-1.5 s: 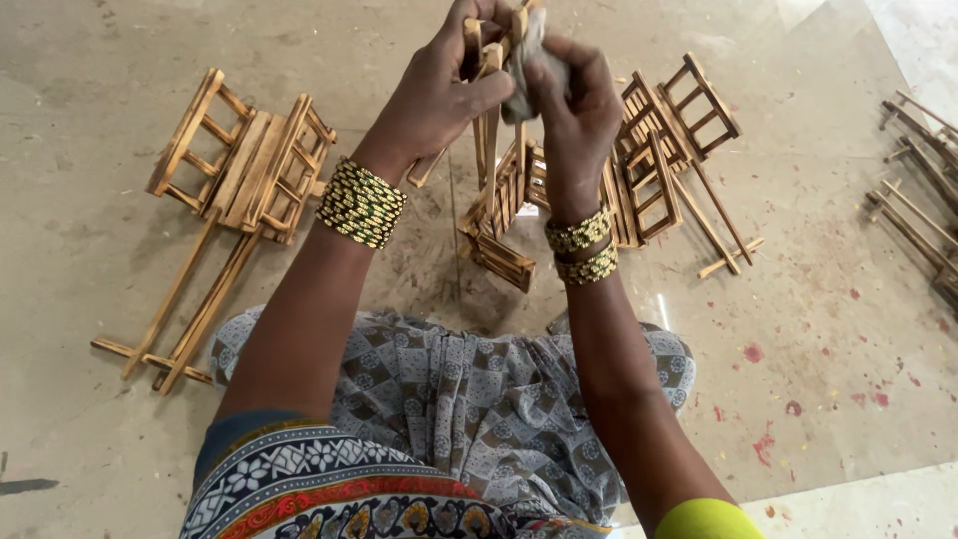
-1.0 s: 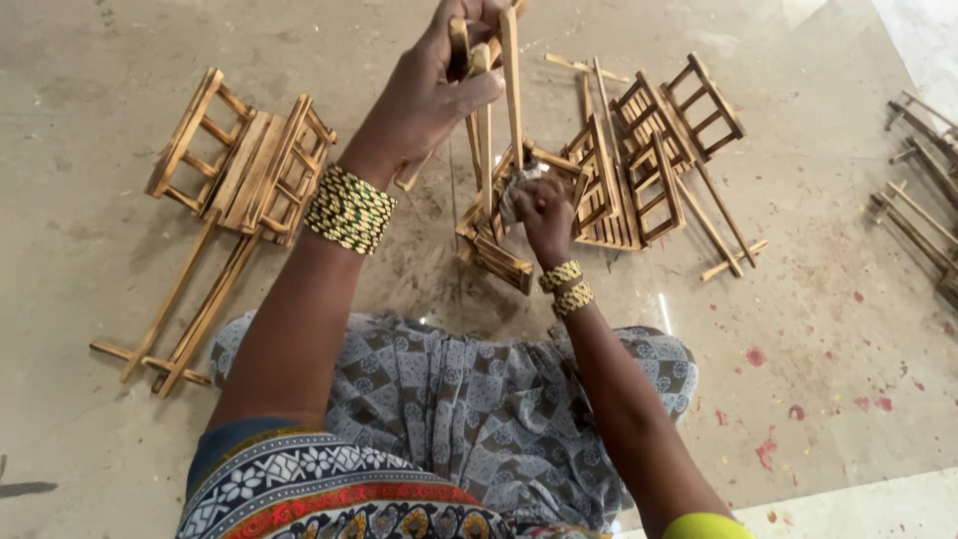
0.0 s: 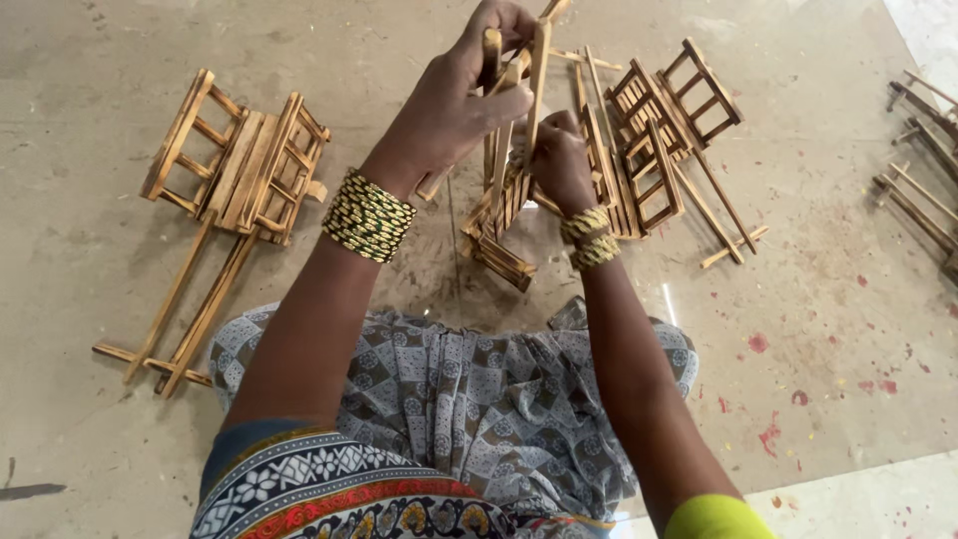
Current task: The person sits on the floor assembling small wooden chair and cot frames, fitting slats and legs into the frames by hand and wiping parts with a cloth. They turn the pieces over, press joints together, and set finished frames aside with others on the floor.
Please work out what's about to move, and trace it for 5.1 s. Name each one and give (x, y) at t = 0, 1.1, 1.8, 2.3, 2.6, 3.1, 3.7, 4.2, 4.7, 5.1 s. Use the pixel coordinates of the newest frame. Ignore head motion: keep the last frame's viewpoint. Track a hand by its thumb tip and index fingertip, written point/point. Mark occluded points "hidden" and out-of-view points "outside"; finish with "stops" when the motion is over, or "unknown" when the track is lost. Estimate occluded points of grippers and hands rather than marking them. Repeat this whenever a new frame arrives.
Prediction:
small wooden cart frame with long shafts: (501, 202) (494, 172) (486, 174) (488, 183) (485, 189) (494, 214) (491, 225) (510, 228) (502, 209) (499, 220)
crumpled gray wiping cloth: hidden (465, 201) (480, 207) (568, 147) (564, 156) (527, 159) (518, 154) (546, 173) (508, 158) (523, 182)
left hand: (526, 94)/(523, 15) (502, 48)/(487, 27) (492, 58)/outside (472, 52)/outside (406, 31)/outside (360, 147)/(383, 151) (472, 205)/(455, 200) (488, 196)/(471, 159) (481, 151)/(487, 132) (494, 173)/(484, 130)
right hand: (523, 144)/(520, 134) (469, 231)/(451, 207) (481, 205)/(485, 190) (559, 159)/(566, 142) (556, 165)/(563, 150) (522, 173)/(536, 154) (512, 158)/(522, 146) (541, 174)/(548, 164) (512, 160)/(514, 148) (531, 187)/(535, 171)

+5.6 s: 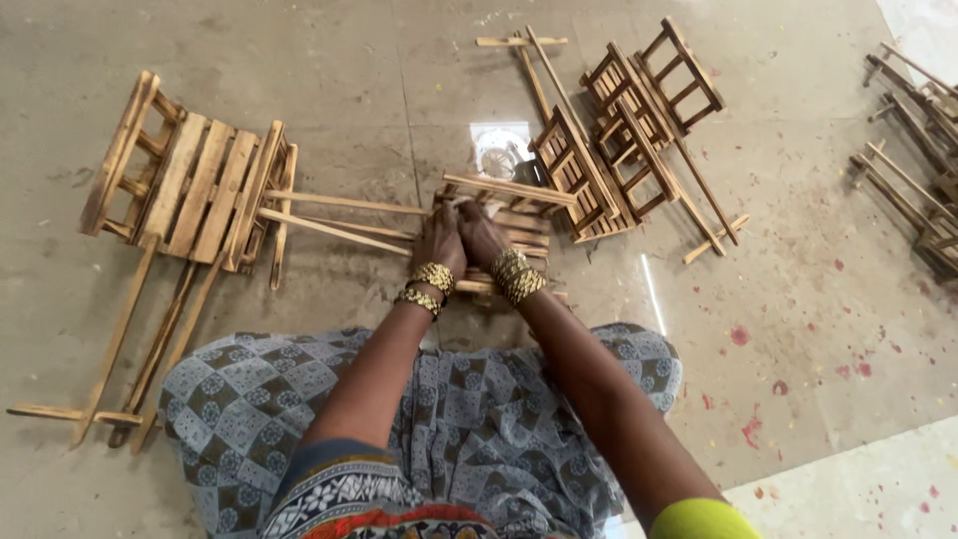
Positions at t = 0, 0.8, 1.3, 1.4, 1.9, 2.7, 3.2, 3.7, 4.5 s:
small wooden cart frame with long shafts: (501, 229) (475, 236) (500, 234) (502, 237) (485, 238) (478, 238) (483, 232) (480, 237) (479, 241)
crumpled gray wiping cloth: (467, 207) (480, 244) (463, 219) (474, 223) (524, 240) (501, 227) hidden hidden (492, 267)
right hand: (456, 227)/(449, 213) (483, 222)/(489, 224) (437, 210)/(438, 192) (434, 213)/(429, 194) (508, 242)/(511, 232) (495, 216)/(496, 205) (432, 268)/(438, 247) (513, 209)/(522, 208) (494, 271)/(489, 259)

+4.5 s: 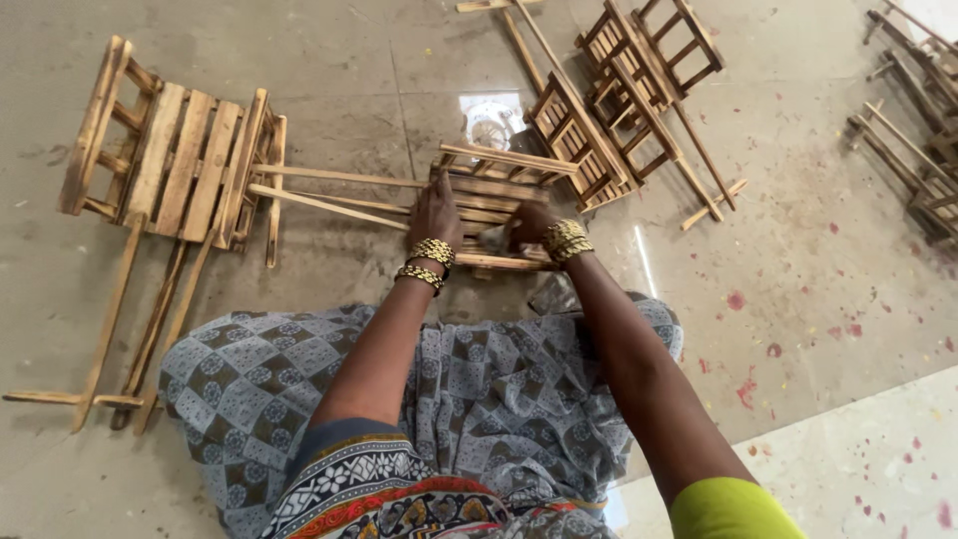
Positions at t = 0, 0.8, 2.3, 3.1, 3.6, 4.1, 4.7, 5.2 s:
crumpled gray wiping cloth: (495, 237) (503, 208) (501, 205) (531, 148) (504, 198) (467, 191) (508, 214) (539, 231)
left hand: (448, 204)/(442, 153) (453, 208)/(446, 154) (453, 204)/(446, 153) (453, 204)/(445, 156) (455, 203)/(448, 153) (452, 205)/(431, 149) (387, 178)/(368, 187) (366, 149)/(372, 155)
right hand: (498, 240)/(492, 228) (506, 191)/(512, 187) (491, 185)/(505, 158) (532, 150)/(539, 132) (500, 184)/(515, 173) (465, 188)/(456, 181) (524, 206)/(527, 203) (534, 219)/(533, 212)

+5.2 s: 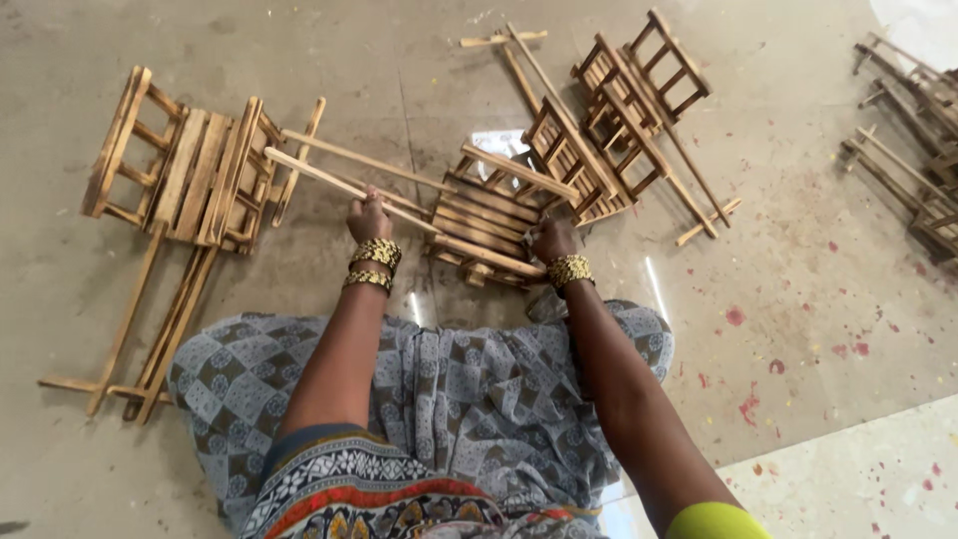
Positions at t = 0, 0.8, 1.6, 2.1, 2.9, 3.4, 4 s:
small wooden cart frame with long shafts: (482, 219) (482, 216) (455, 205) (461, 201) (463, 193) (445, 208) (453, 186)
crumpled gray wiping cloth: (531, 240) (527, 242) (467, 150) (473, 149) (477, 125) (447, 170) (492, 191)
left hand: (368, 159)/(374, 165) (350, 132)/(352, 133) (459, 63)/(424, 42) (478, 64)/(443, 28) (451, 84)/(453, 54) (445, 61)/(442, 38) (446, 166)/(396, 136)
right hand: (527, 228)/(526, 222) (523, 228)/(521, 223) (457, 163)/(462, 130) (472, 161)/(473, 125) (466, 134)/(476, 102) (449, 183)/(445, 155) (489, 196)/(495, 178)

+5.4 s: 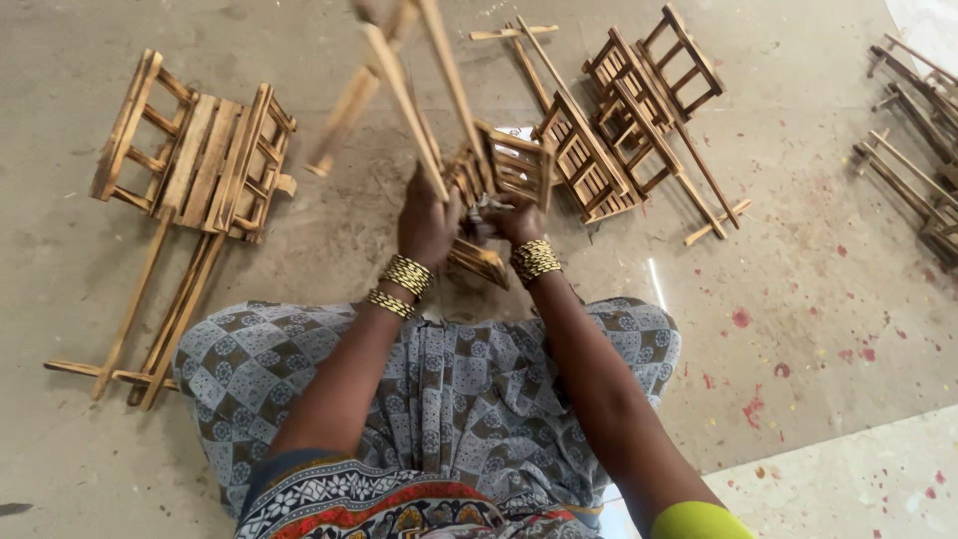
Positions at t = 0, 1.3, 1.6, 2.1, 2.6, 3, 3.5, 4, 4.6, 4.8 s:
small wooden cart frame with long shafts: (470, 180) (484, 195) (496, 187) (486, 174) (477, 183) (482, 179) (504, 175) (508, 174) (488, 176) (487, 174)
crumpled gray wiping cloth: (484, 216) (490, 145) (507, 151) (501, 155) (495, 159) (550, 126) (547, 132) (538, 148) (524, 172) (542, 147)
left hand: (456, 185)/(426, 146) (479, 172)/(444, 129) (496, 164)/(462, 127) (475, 164)/(439, 130) (467, 158)/(430, 127) (470, 160)/(434, 129) (498, 173)/(466, 134) (500, 174)/(467, 131) (480, 164)/(444, 129) (486, 167)/(443, 130)
right hand: (482, 206)/(491, 192) (493, 162)/(500, 141) (503, 162)/(514, 150) (487, 199)/(493, 190) (490, 165)/(490, 147) (553, 134)/(557, 111) (541, 163)/(529, 128) (533, 181)/(523, 140) (521, 180)/(513, 161) (532, 171)/(531, 150)

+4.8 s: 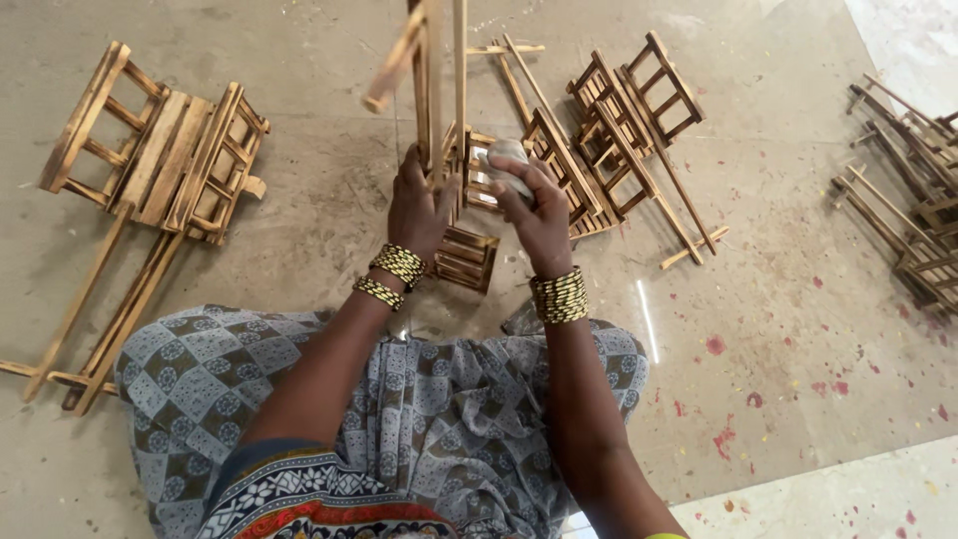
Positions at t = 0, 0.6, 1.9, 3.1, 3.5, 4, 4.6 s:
small wooden cart frame with long shafts: (457, 187) (463, 187) (460, 182) (452, 210) (448, 210) (448, 220) (445, 223)
crumpled gray wiping cloth: (507, 163) (505, 182) (494, 187) (499, 163) (496, 162) (490, 172) (492, 164)
left hand: (455, 181)/(413, 142) (462, 228)/(428, 172) (514, 175)/(439, 110) (499, 136)/(461, 74) (491, 136)/(465, 93) (495, 125)/(465, 87) (495, 124)/(458, 75)
right hand: (497, 187)/(498, 165) (448, 207)/(497, 175) (445, 216)/(486, 181) (453, 206)/(483, 157) (453, 203)/(480, 154) (473, 183)/(492, 164) (474, 178)/(487, 157)

